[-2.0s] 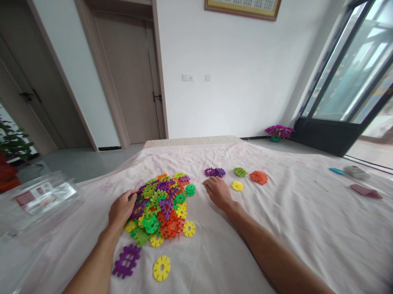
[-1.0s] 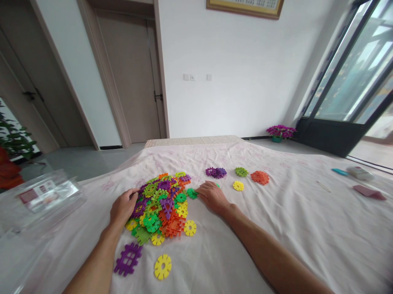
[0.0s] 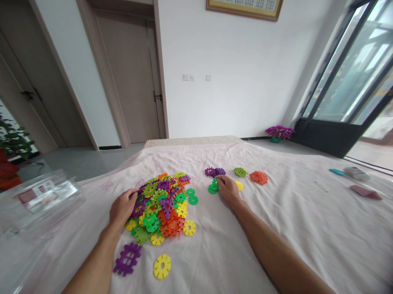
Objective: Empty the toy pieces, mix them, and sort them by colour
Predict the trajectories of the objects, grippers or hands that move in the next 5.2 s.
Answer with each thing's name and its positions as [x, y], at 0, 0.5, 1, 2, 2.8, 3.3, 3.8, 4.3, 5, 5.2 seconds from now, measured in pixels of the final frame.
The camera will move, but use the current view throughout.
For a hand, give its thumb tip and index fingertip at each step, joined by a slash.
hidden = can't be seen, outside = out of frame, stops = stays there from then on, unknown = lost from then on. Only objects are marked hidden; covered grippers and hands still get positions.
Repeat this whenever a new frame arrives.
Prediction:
green slotted disc: [193, 200] [193, 200] [193, 200] hidden [214, 187] stops
yellow slotted disc: [189, 228] [189, 228] [189, 228] [189, 228] [189, 228] [189, 228] [190, 228] [224, 177] [237, 186] [237, 186]
right hand: [219, 180]/[215, 178] [218, 181]/[215, 181] [215, 182]/[213, 182] [193, 198]/[194, 199] [222, 178]/[221, 182] [190, 219]/[190, 213] [191, 227]/[193, 220] [226, 175]/[226, 177] [236, 178]/[234, 177] [214, 185]/[211, 185]

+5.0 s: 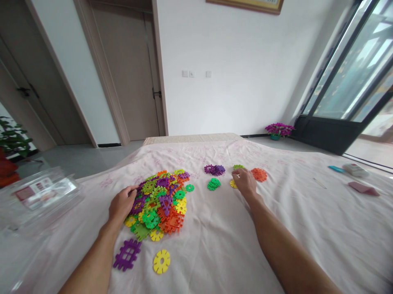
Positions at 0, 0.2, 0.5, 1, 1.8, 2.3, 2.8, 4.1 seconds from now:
orange toothed frame piece: [172, 222] [172, 222] [172, 222] [172, 222] [241, 167] [254, 171] [266, 175] [272, 177]
right hand: [236, 175]/[233, 174] [214, 182]/[210, 182] [192, 207]/[183, 207] [181, 217]/[177, 218] [244, 169]/[245, 167] unknown

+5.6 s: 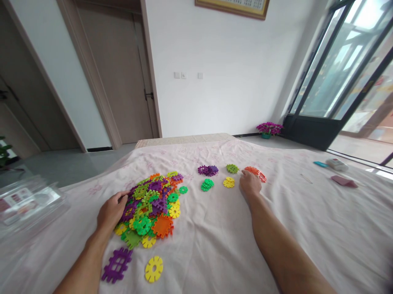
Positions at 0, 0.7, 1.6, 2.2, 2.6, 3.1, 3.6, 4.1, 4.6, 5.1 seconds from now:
green slotted disc: [173, 197] [173, 197] [184, 189] [207, 182] [208, 183] [208, 183] [208, 183] [208, 183] hidden hidden
yellow slotted disc: [174, 212] [174, 212] [174, 212] [174, 212] [174, 212] [174, 208] [214, 176] [223, 181] stops
green slotted disc: [183, 189] [183, 189] [183, 189] [183, 189] [183, 189] [183, 189] [183, 189] [183, 189] [183, 189] [186, 198]
right hand: [245, 177]/[243, 172] [207, 179]/[201, 175] [188, 189]/[184, 187] [210, 177]/[205, 175] [182, 206]/[178, 201] [178, 210]/[176, 210] [217, 174]/[214, 172] [222, 173]/[219, 172] [189, 197]/[182, 188] [186, 200]/[184, 198]

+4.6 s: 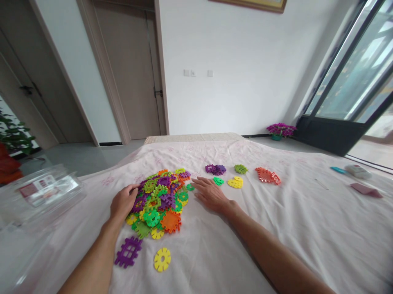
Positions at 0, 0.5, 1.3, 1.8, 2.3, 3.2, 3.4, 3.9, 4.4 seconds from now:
green slotted disc: [190, 187] [194, 195] [211, 186] [211, 185] [211, 185] hidden hidden hidden hidden
green slotted disc: [183, 196] [183, 196] [183, 196] [183, 196] [188, 195] [207, 185] stops
yellow slotted disc: hidden hidden hidden hidden [182, 200] [182, 200] [182, 200] [191, 202] [203, 182]
right hand: [197, 195]/[190, 185] [194, 197]/[192, 195] [212, 178]/[209, 177] [191, 203]/[182, 199] [191, 204]/[184, 194] [207, 182]/[202, 180] [194, 198]/[184, 195] [191, 208]/[188, 201] [206, 182]/[202, 182]

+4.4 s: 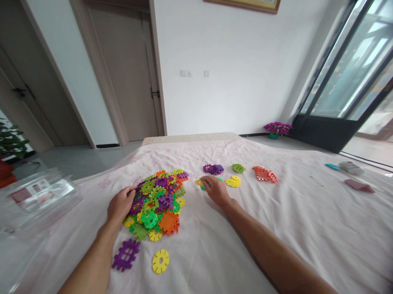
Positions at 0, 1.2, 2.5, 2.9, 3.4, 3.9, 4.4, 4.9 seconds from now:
yellow slotted disc: [200, 182] [234, 177] [239, 182] [239, 182] [239, 182] hidden hidden hidden
yellow slotted disc: [181, 202] [181, 202] [181, 204] [181, 203] [216, 174] [232, 180] stops
right hand: [203, 182]/[200, 182] [232, 176]/[229, 175] [180, 210]/[180, 204] [181, 207]/[181, 204] [221, 172]/[221, 179] [235, 171]/[235, 178] [174, 233]/[168, 215] [171, 231]/[170, 219]

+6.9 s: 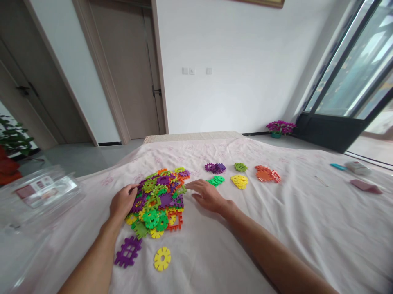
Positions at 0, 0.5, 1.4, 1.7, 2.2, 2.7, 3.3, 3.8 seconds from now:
purple toothed frame piece: [176, 201] [183, 198] [211, 168] [211, 168] [211, 168] [211, 168] hidden hidden
solid purple gear: [165, 199] [165, 199] [165, 199] [165, 199] [170, 200] [198, 176] [209, 167] [209, 167]
right hand: [194, 195]/[184, 188] [187, 202]/[182, 194] [215, 173]/[211, 168] [190, 193]/[182, 186] [178, 205]/[173, 205] [204, 176]/[200, 173] [215, 173]/[213, 168] [175, 212]/[168, 205]

